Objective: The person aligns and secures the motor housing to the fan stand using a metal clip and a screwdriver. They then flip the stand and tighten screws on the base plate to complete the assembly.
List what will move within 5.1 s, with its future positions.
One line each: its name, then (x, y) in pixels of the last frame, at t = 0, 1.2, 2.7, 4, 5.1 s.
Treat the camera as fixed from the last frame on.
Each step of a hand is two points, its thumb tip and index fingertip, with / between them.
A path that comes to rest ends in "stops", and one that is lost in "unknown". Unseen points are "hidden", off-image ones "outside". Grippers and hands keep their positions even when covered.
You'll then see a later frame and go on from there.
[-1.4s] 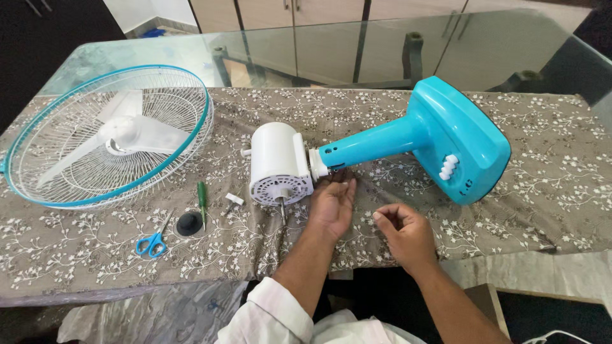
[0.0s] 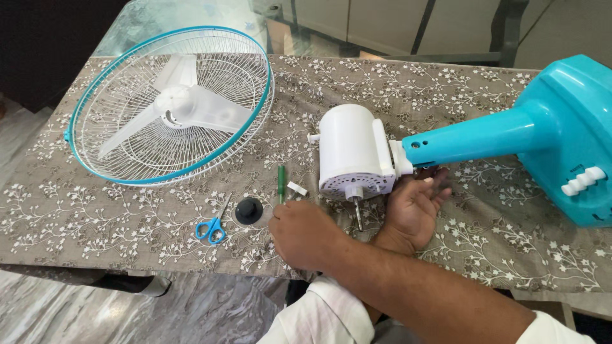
green-handled screwdriver: (282, 186) (288, 223) (464, 193) (467, 190) (454, 111)
left hand: (428, 182)/(428, 168) (433, 191)/(424, 159) (416, 162)/(403, 152) (414, 171)/(418, 159) (416, 169)/(424, 164)
right hand: (284, 244)/(289, 240) (292, 237)/(278, 203) (457, 197)/(469, 186) (463, 196)/(470, 186) (444, 113)/(481, 80)

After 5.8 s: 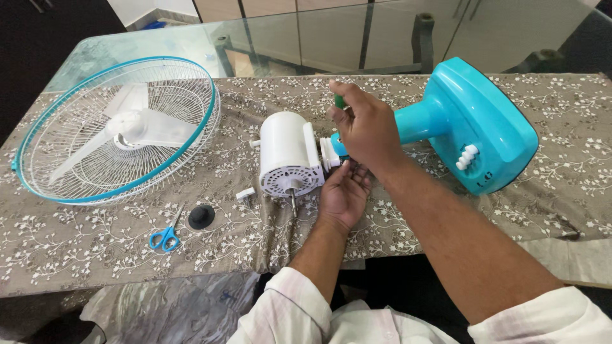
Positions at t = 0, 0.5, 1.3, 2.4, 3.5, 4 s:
green-handled screwdriver: (340, 104) (340, 103) (342, 103) hidden (363, 94) (362, 97)
right hand: (331, 108)/(331, 84) (333, 109)/(331, 85) (334, 110)/(328, 90) (332, 116)/(325, 95) (343, 112)/(350, 85) (350, 100)/(355, 77)

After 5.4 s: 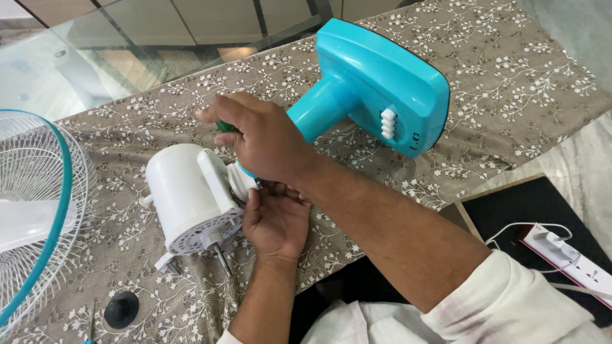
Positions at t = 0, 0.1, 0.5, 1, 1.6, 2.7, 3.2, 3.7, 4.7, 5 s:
green-handled screwdriver: (228, 127) (228, 123) (215, 129) (214, 127) (209, 126) (219, 136) (234, 147) (342, 149) (344, 158) (347, 157)
left hand: (249, 190)/(267, 176) (249, 190)/(267, 175) (247, 189)/(266, 176) (247, 189)/(267, 174) (244, 189)/(267, 177) (241, 192)/(257, 180) (241, 190)/(264, 185) (246, 186)/(262, 172) (300, 187)/(270, 166) (296, 193)/(285, 176)
right hand: (212, 137)/(206, 114) (214, 137)/(211, 112) (212, 136)/(194, 119) (210, 137)/(189, 115) (204, 133)/(179, 110) (206, 140)/(199, 118) (214, 150)/(216, 131) (330, 151)/(332, 130) (338, 166)/(349, 141) (343, 168)/(349, 147)

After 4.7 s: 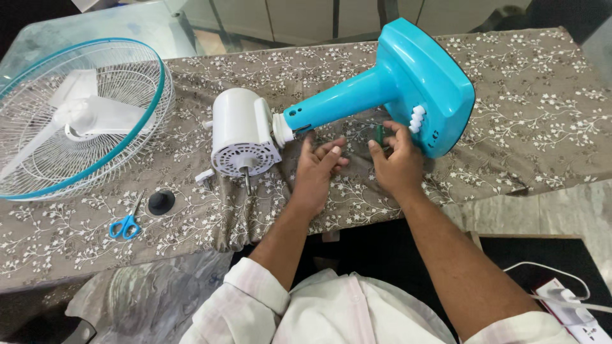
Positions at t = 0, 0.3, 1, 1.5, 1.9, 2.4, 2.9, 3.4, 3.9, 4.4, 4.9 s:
turquoise fan stand with white motor: (349, 97) (349, 97) (353, 96) (349, 94) (369, 86) (446, 70) (471, 75) (467, 68) (443, 88) stops
green-handled screwdriver: (379, 137) (381, 135) (423, 155) hidden hidden hidden hidden (604, 155) (367, 176) (277, 193) (280, 182)
left hand: (335, 148)/(314, 130) (330, 147)/(325, 135) (252, 166)/(249, 186) (253, 155)/(262, 171) (269, 157)/(270, 169) (337, 123)/(333, 141) (360, 122)/(360, 135) (363, 129)/(355, 144) (313, 160)/(303, 154) (200, 183)/(187, 173) (197, 193)/(198, 185)
right hand: (372, 142)/(387, 123) (375, 143)/(385, 128) (414, 148)/(430, 144) (405, 130)/(470, 100) (437, 127)/(471, 108) (511, 116)/(557, 98) (535, 129)/(582, 119) (570, 130)/(605, 138) (341, 167)/(354, 171) (248, 202)/(259, 182) (251, 188)/(268, 180)

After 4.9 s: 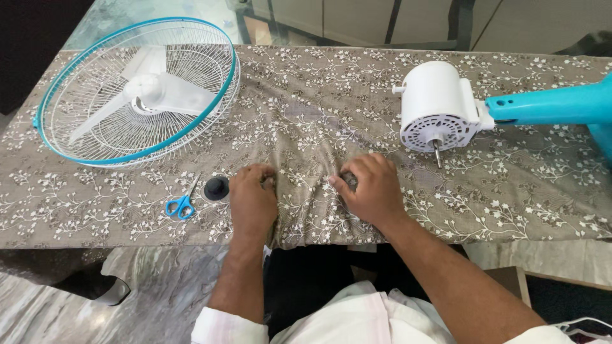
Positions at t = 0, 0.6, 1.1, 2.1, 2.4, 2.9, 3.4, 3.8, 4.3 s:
turquoise fan stand with white motor: (562, 105) (562, 105) (562, 105) (582, 91) (590, 59) (571, 34) (571, 26) (566, 21) (518, 46)
green-handled screwdriver: (350, 181) (348, 181) (367, 190) (390, 187) stops
left hand: (271, 180)/(272, 171) (235, 159)/(216, 148) (326, 172)/(323, 168) (449, 139)/(452, 156) (437, 96)/(440, 111) (423, 51)/(426, 65) (414, 50)/(413, 63) (420, 113)/(411, 111) (401, 189)/(390, 166)
right hand: (329, 182)/(345, 177) (330, 181)/(345, 179) (371, 160)/(375, 162) (579, 91)/(558, 95) (569, 61)/(557, 66) (550, 46)/(533, 52) (510, 68)/(523, 64) (583, 92)/outside (540, 132)/(584, 113)

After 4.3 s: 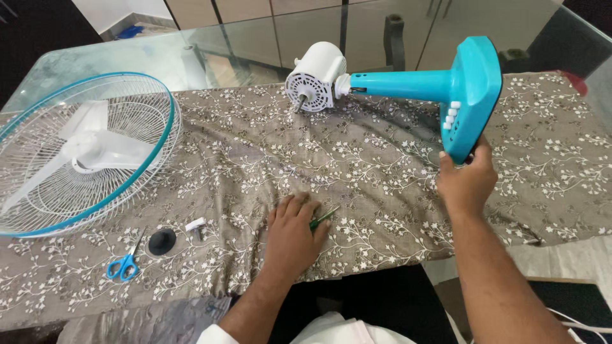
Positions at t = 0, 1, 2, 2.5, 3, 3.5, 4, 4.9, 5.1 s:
turquoise fan stand with white motor: (409, 85) (384, 116) (348, 108) (343, 120) stops
green-handled screwdriver: (318, 221) (318, 221) (318, 221) (318, 221) (318, 221) (309, 227) (348, 216) (309, 226) (312, 227)
left hand: (327, 223)/(316, 201) (318, 218)/(309, 192) (319, 170)/(304, 149) (312, 187)/(291, 159) (300, 207)/(290, 180) (294, 203)/(288, 181) (302, 203)/(290, 180) (298, 202)/(285, 168) (299, 202)/(286, 170)
right hand: (442, 155)/(472, 135) (392, 181)/(390, 189) (439, 159)/(451, 140) (442, 160)/(456, 142) (459, 157)/(459, 158) (301, 247)/(307, 220) (332, 217)/(335, 219) (307, 227)/(299, 232) (310, 227)/(302, 231)

